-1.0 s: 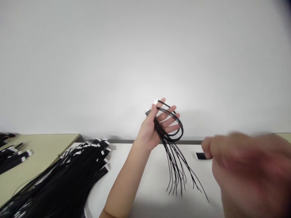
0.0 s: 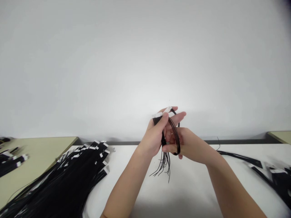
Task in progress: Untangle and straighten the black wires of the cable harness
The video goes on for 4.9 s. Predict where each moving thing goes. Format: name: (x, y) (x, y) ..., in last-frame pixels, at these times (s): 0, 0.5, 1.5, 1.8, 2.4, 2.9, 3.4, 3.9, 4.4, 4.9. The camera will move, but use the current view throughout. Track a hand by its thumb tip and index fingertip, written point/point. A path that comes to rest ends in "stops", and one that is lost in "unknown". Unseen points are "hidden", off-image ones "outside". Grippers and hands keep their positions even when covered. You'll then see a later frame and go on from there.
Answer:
black wire harness with white connectors: (166, 138) (166, 142) (170, 138) (170, 136) (171, 138) (174, 138) (171, 135) (167, 138) (170, 136) (169, 133)
left hand: (168, 112)/(176, 109) (170, 113)/(173, 109) (165, 113)/(166, 107) (163, 112)/(165, 107) (166, 114)/(164, 105) (170, 135)/(167, 105) (167, 139)/(170, 109) (163, 134)/(166, 109) (165, 139)/(171, 110) (161, 139)/(171, 110)
right hand: (164, 148)/(171, 146) (161, 153)/(174, 149) (168, 137)/(175, 144) (168, 137)/(174, 140) (170, 132)/(176, 139) (173, 127)/(171, 131) (182, 120)/(176, 114) (171, 129)/(176, 137) (181, 116)/(183, 125) (189, 117)/(194, 126)

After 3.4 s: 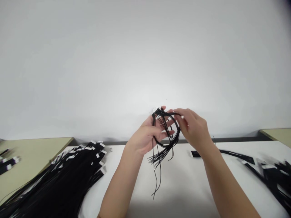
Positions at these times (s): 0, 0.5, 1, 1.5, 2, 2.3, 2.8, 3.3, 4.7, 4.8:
black wire harness with white connectors: (166, 134) (163, 138) (166, 135) (165, 132) (163, 132) (164, 132) (164, 130) (158, 128) (168, 142) (167, 141)
left hand: (162, 138)/(166, 108) (159, 133)/(162, 108) (161, 138)/(166, 109) (156, 138)/(167, 110) (159, 118)/(160, 103) (155, 111)/(157, 104) (150, 106)/(158, 107) (142, 103)/(148, 107) (160, 111)/(170, 118) (159, 110)/(169, 117)
right hand: (177, 119)/(172, 113) (167, 128)/(172, 136) (176, 115)/(179, 124) (184, 116)/(189, 125) (173, 129)/(174, 129) (171, 126)/(171, 130) (182, 113)/(176, 118) (159, 152)/(162, 157) (197, 115)/(196, 115) (195, 117)/(193, 116)

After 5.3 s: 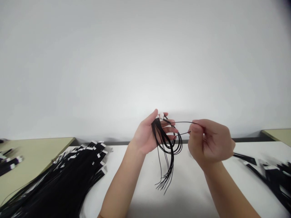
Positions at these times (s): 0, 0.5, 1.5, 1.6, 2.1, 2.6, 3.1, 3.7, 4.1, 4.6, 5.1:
black wire harness with white connectors: (167, 141) (165, 138) (161, 135) (161, 135) (157, 129) (156, 131) (156, 131) (167, 129) (162, 129) (156, 127) (160, 129)
left hand: (158, 110)/(167, 116) (153, 108)/(163, 114) (149, 107)/(161, 109) (147, 107)/(159, 109) (132, 105)/(145, 104) (126, 107)/(136, 104) (120, 107)/(134, 108) (139, 104)/(153, 105) (139, 103)/(149, 105) (130, 101)/(143, 103) (141, 103)/(152, 107)
right hand: (192, 126)/(191, 124) (185, 125)/(183, 126) (170, 140)/(179, 146) (172, 133)/(176, 135) (164, 135)/(172, 141) (168, 130)/(161, 143) (168, 123)/(159, 127) (187, 114)/(184, 125) (175, 134)/(173, 129) (190, 136)/(188, 139) (195, 125)/(202, 135)

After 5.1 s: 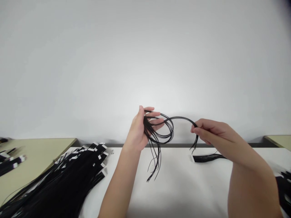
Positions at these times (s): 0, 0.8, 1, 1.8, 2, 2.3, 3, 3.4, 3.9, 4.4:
black wire harness with white connectors: (160, 132) (168, 144) (167, 143) (173, 135) (176, 141) (178, 145) (171, 142) (163, 137) stops
left hand: (141, 106)/(152, 110) (154, 112)/(163, 116) (152, 112)/(162, 115) (155, 110)/(169, 115) (161, 112)/(175, 120) (162, 114)/(178, 123) (151, 110)/(162, 113) (140, 109)/(150, 107) stops
right hand: (194, 128)/(201, 139) (194, 111)/(195, 119) (196, 113)/(197, 120) (207, 131)/(206, 141) (208, 124)/(206, 132) (202, 114)/(200, 120) (191, 122)/(189, 126) (183, 123)/(181, 132) (178, 128)/(177, 132) (179, 136)/(176, 116)

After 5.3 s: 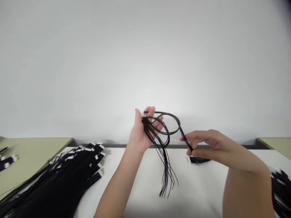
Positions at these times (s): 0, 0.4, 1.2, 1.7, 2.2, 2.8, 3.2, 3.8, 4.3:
black wire harness with white connectors: (161, 136) (161, 135) (161, 134) (159, 133) (165, 130) (192, 170) (194, 179) (188, 177) (181, 186)
left hand: (138, 109)/(148, 109) (138, 108)/(149, 109) (138, 106)/(151, 111) (133, 108)/(147, 110) (141, 112)/(152, 111) (182, 148)/(187, 164) (181, 157)/(187, 172) (177, 153)/(177, 169) (179, 153)/(177, 171)
right hand: (192, 152)/(184, 145) (200, 160)/(189, 152) (194, 154)/(188, 147) (167, 138)/(159, 134) (169, 128)/(165, 130) (196, 165)/(198, 173) (194, 176)/(199, 179) (192, 188)/(186, 178) (184, 203)/(183, 215)

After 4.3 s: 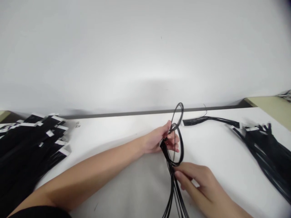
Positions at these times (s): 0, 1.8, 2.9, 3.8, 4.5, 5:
black wire harness with white connectors: (173, 154) (189, 159) (190, 165) (190, 173) stops
left hand: (172, 118)/(168, 138) (174, 120)/(180, 133) (176, 123)/(175, 139) (178, 126)/(177, 142) (184, 132)/(177, 150) (182, 129)/(177, 145)
right hand: (177, 173)/(174, 182) (227, 138)/(216, 145) (213, 144)/(209, 129) (196, 147)/(193, 148) (196, 151)/(190, 147) (194, 150)/(191, 142)

